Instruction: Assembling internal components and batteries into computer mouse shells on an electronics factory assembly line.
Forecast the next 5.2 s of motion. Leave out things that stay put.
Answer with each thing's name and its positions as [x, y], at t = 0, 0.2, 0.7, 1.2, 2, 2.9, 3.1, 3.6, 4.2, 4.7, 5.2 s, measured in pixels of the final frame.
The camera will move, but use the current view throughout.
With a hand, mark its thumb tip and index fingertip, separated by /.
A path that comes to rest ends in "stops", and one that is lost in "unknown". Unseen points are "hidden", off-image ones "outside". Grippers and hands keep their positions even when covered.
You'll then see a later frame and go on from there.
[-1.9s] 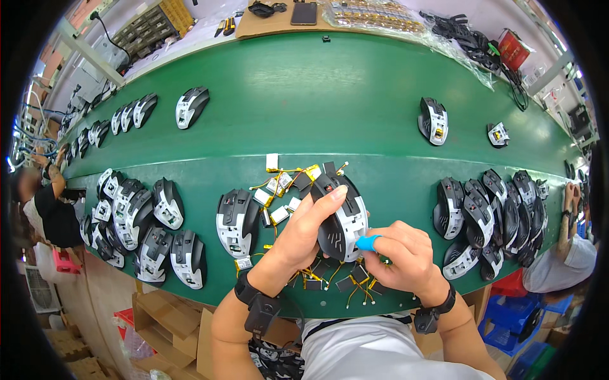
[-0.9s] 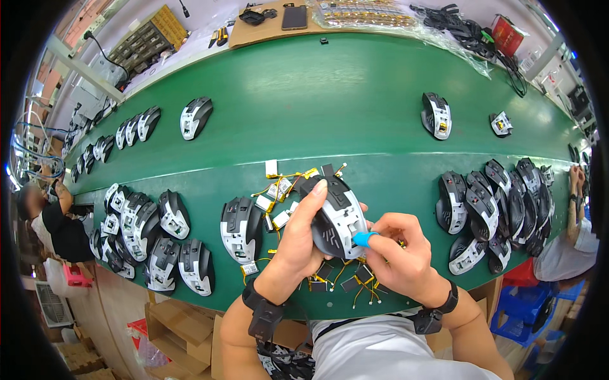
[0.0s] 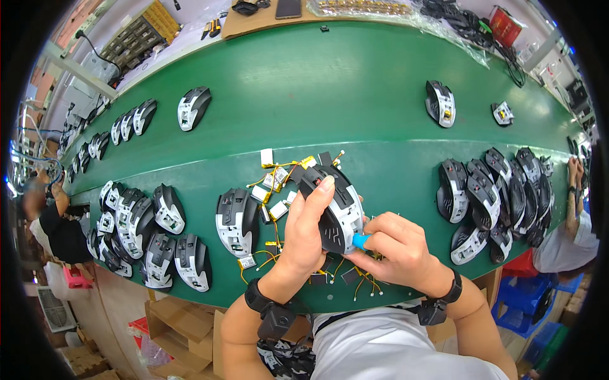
black and silver mouse shell: [334, 209] [336, 208] [311, 196] [326, 194] [327, 199] [328, 201] [319, 199] [316, 197] [309, 193] [327, 177] [329, 178]
small battery with wires: hidden hidden [354, 235] [382, 213] [358, 224] [348, 222] [350, 217] [335, 215] [331, 210] hidden hidden
left hand: [321, 181]/[347, 184] [327, 181]/[351, 187] [273, 174]/[316, 155] [297, 171]/[334, 157] [297, 172]/[337, 162] [304, 176]/[338, 164] [308, 190]/[324, 161] [286, 173]/[326, 163] [277, 171]/[316, 159] [301, 159]/[329, 160] [300, 150]/[334, 163]
right hand: [352, 251]/[369, 242] [353, 254]/[369, 244] [365, 236]/[369, 201] [378, 226]/[394, 200] [359, 242]/[362, 233] [367, 229]/[376, 222] [358, 233]/[369, 222] [359, 243]/[356, 233] [363, 249]/[348, 226] [368, 236]/[357, 218] [372, 222]/[372, 198]

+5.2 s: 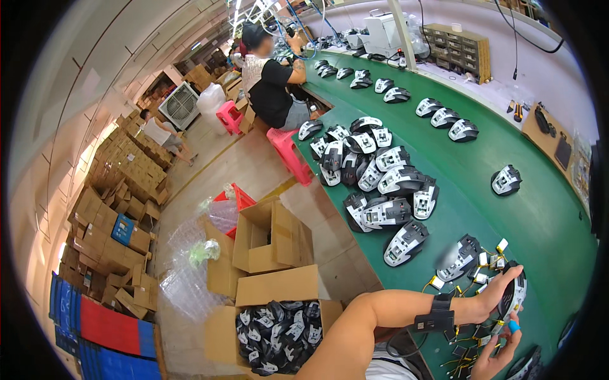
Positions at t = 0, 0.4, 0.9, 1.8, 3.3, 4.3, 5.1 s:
black and silver mouse shell: [512, 290] [513, 289] [516, 295] [514, 310] [519, 298] [523, 302] [555, 274]
left hand: [520, 261]/[520, 285] [521, 262]/[520, 286] [524, 274]/[523, 280] [523, 282]/[520, 298] [519, 260]/[522, 281] [527, 255]/[526, 277] [556, 245]/[560, 226]

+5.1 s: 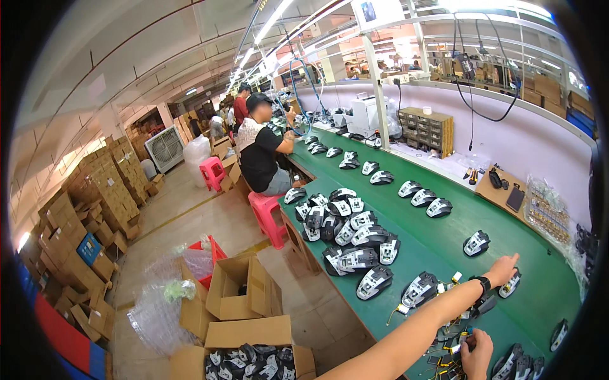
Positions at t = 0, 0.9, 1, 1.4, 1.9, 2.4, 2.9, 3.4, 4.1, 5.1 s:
black and silver mouse shell: [476, 243] [489, 237] [504, 240] [480, 305] [470, 312] [470, 316] [473, 315] [474, 324] [475, 311] [472, 317]
small battery with wires: hidden hidden hidden hidden [486, 341] hidden hidden hidden [466, 345] [483, 345]
left hand: [514, 271]/[515, 255] [498, 243]/[487, 223] [512, 243]/[501, 222] [491, 307]/[488, 295] [480, 311]/[486, 307] [477, 314]/[488, 316] [481, 311]/[488, 314] [476, 332]/[487, 321] [472, 307]/[473, 301] [462, 341]/[487, 303]
right hand: [469, 345]/[472, 335] [456, 343]/[465, 326] [455, 344]/[462, 330] [454, 351]/[464, 341] [480, 336]/[481, 337] [483, 337]/[481, 335] [487, 333]/[487, 331] [479, 345]/[483, 343] [476, 338]/[477, 337] [478, 333]/[483, 335]

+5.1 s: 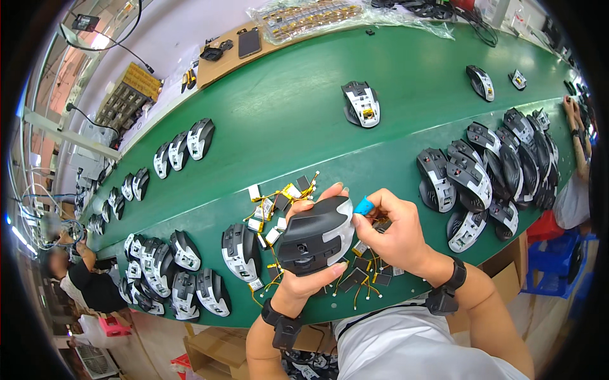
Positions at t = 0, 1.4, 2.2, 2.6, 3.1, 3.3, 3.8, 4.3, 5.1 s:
black and silver mouse shell: [315, 236] [310, 233] [311, 235] [311, 233] [295, 225] [310, 225] [305, 223] [314, 233] [305, 233]
small battery with wires: [380, 221] [375, 219] [366, 231] [368, 220] [371, 205] [358, 226] [337, 239] [341, 251] [339, 230]
left hand: [344, 267]/[312, 201] [326, 266]/[305, 190] [322, 261]/[313, 193] [328, 259]/[318, 194] [262, 243]/[305, 194] [277, 235]/[322, 198] [267, 220]/[323, 199] [299, 234]/[331, 215] [328, 262]/[308, 199]
right hand: [354, 220]/[363, 213] [349, 221]/[346, 206] [347, 232]/[345, 226] [346, 233]/[345, 228] [368, 212]/[365, 188] [364, 226]/[360, 208] [344, 251]/[344, 237] [343, 262]/[349, 243] [352, 235]/[358, 227]

